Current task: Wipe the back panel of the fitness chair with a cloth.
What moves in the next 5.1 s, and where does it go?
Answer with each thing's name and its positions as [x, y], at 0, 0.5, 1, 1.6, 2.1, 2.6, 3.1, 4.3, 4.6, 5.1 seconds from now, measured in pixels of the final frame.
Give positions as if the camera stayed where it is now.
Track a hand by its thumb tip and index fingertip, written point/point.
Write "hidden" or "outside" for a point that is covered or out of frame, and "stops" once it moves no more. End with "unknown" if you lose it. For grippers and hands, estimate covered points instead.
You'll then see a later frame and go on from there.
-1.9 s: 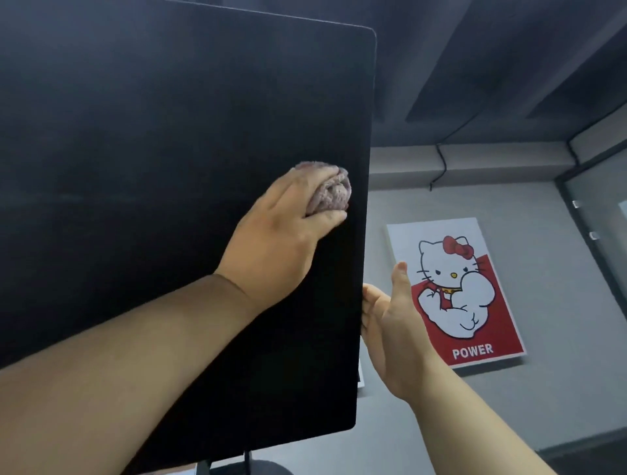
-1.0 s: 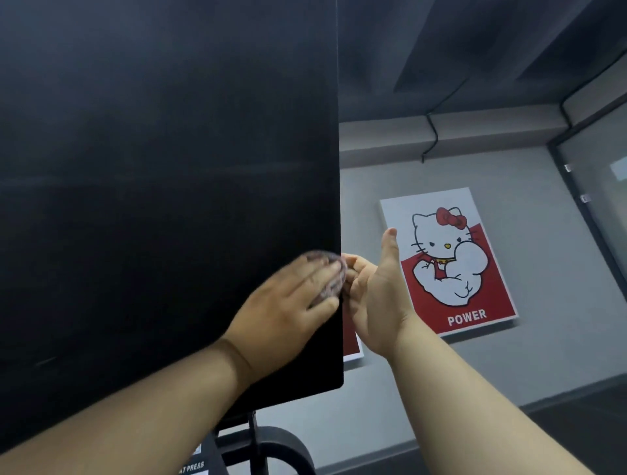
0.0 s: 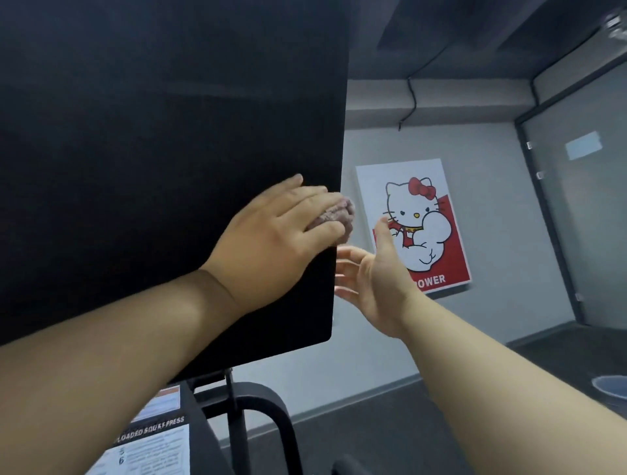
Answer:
pink-grey cleaning cloth: [336, 217] [339, 318] [327, 338] [301, 346] [277, 337] [251, 300] [184, 276] [184, 414] [142, 298] [107, 422]
left hand: [319, 231]/[325, 227] [337, 326]/[338, 324] [323, 356]/[322, 358] [288, 365]/[296, 363] [253, 356]/[267, 361] [222, 326]/[241, 325] [172, 298]/[196, 270] [163, 414]/[185, 405] [136, 316]/[156, 309] [113, 418]/[122, 369]
right hand: [382, 218]/[319, 255] [352, 273]/[309, 300] [370, 285]/[311, 306] [361, 314]/[314, 321] [332, 329]/[284, 332] [303, 335]/[254, 350] [284, 338]/[241, 342] [270, 344]/[219, 345] [250, 352]/[194, 359] [157, 383]/[109, 401]

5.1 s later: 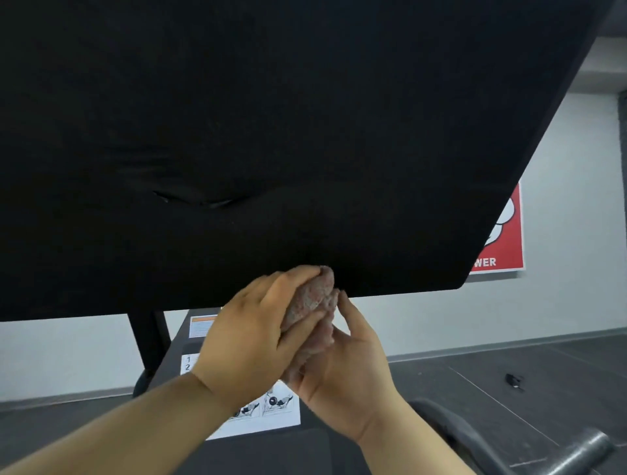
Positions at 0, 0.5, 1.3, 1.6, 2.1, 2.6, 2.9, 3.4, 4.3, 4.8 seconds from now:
pink-grey cleaning cloth: [313, 313] [283, 323] [257, 291] [241, 279] [217, 277] [161, 233] [166, 303] [144, 306] [107, 310] [53, 288]
left hand: [321, 311]/[321, 271] [269, 287]/[290, 275] [175, 298]/[173, 287] [159, 298]/[169, 285] [153, 302]/[167, 294] [60, 310]/[100, 290] [67, 309]/[105, 288] [51, 317]/[103, 295] outside/[17, 296] outside
right hand: [330, 293]/[283, 301] [279, 299]/[263, 303] [259, 299]/[249, 275] [241, 288]/[239, 269] [220, 295]/[211, 265] [154, 244]/[160, 217] [165, 306]/[161, 279] [142, 308]/[139, 294] [108, 311]/[101, 298] [60, 298]/[48, 280]

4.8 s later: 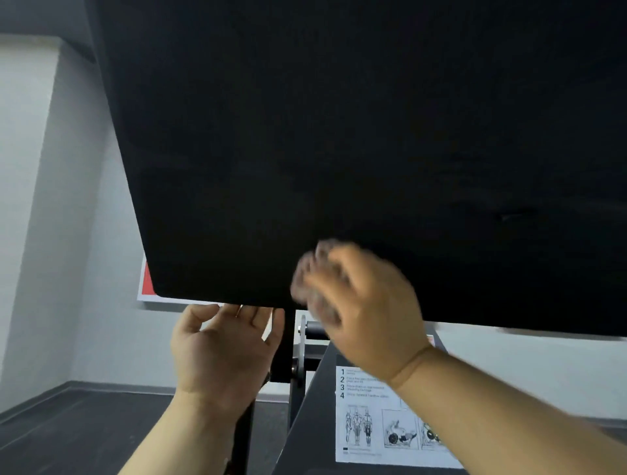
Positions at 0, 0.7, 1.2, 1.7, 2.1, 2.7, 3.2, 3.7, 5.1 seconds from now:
pink-grey cleaning cloth: [313, 281] [300, 276] [270, 274] [239, 299] [213, 310] [171, 308] [151, 288] [140, 286] [571, 240]
left hand: [225, 305]/[245, 279] [214, 308]/[245, 277] [218, 301]/[258, 272] [132, 284]/[183, 270] [129, 289]/[189, 273] [131, 293]/[179, 293] [100, 298]/[172, 276] [66, 302]/[169, 284] [550, 247]/[562, 228]
right hand: [316, 291]/[312, 273] [301, 270]/[300, 268] [268, 266]/[274, 270] [243, 294]/[246, 298] [215, 306]/[216, 308] [180, 305]/[181, 313] [157, 287]/[163, 297] [148, 285]/[159, 298] [584, 354]/[573, 355]

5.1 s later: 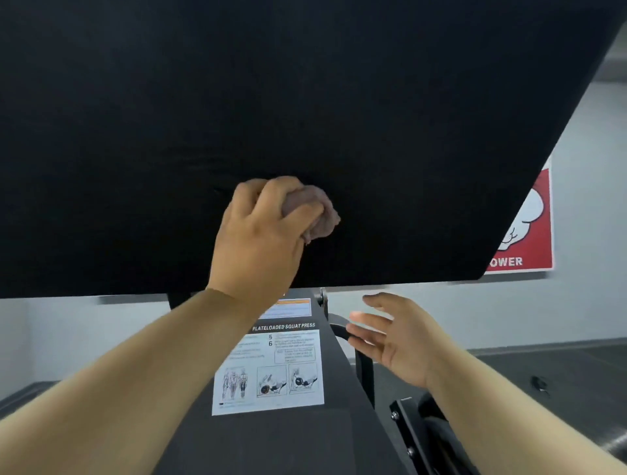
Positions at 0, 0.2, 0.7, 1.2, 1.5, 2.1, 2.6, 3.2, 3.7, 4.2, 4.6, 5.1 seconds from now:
pink-grey cleaning cloth: [313, 212] [310, 256] [280, 255] [365, 257] [289, 302] [428, 386] [396, 432] outside outside outside outside outside
left hand: [292, 220]/[309, 202] [292, 260]/[309, 255] [261, 259]/[277, 249] [344, 263]/[364, 261] [268, 304]/[294, 299] [431, 355]/[433, 370] [340, 431]/[366, 424] outside/[341, 448] [307, 465]/[319, 409] [262, 471]/[278, 450] outside outside
right hand: [363, 302]/[358, 304] [367, 285]/[369, 280] [367, 297]/[365, 275] [387, 295]/[368, 272] [385, 285]/[362, 271] [445, 358]/[431, 366] [465, 424]/[441, 422] outside outside outside [424, 448]/[432, 468] [363, 457]/outside

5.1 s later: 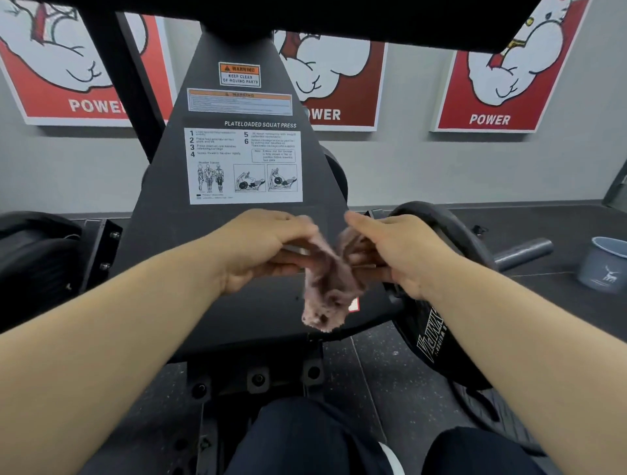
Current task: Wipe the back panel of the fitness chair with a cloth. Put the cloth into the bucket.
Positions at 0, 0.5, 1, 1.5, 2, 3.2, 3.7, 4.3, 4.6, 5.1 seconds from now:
pink-grey cleaning cloth: [330, 282] [339, 268] [356, 290] [317, 298] [460, 365] [626, 455] outside outside hidden hidden
left hand: [314, 231]/[319, 239] [324, 240]/[312, 213] [359, 250]/[355, 269] [347, 249]/[324, 259] [442, 341]/[458, 343] outside outside outside unknown
right hand: [343, 215]/[344, 239] [355, 225]/[342, 224] [365, 238]/[364, 220] [339, 288]/[339, 272] [498, 353]/[498, 342] outside outside unknown

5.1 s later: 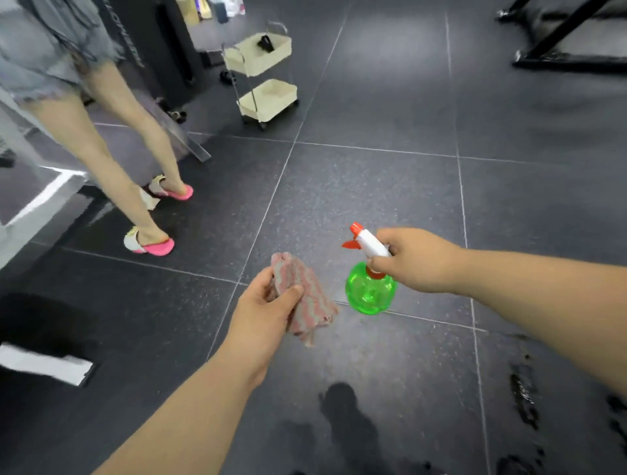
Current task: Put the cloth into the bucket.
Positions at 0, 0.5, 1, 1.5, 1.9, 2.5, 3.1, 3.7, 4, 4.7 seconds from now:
pink-grey cleaning cloth: [305, 295] [414, 175] [501, 114] outside outside outside outside hidden hidden hidden
green spray bottle: [370, 280] [441, 214] [519, 151] outside outside outside outside hidden hidden hidden
left hand: [297, 289]/[301, 272] [412, 167]/[417, 156] [500, 108]/[508, 103] outside outside outside outside unknown
right hand: [367, 262]/[364, 262] [446, 183]/[452, 185] [536, 117]/[535, 122] outside outside outside outside unknown

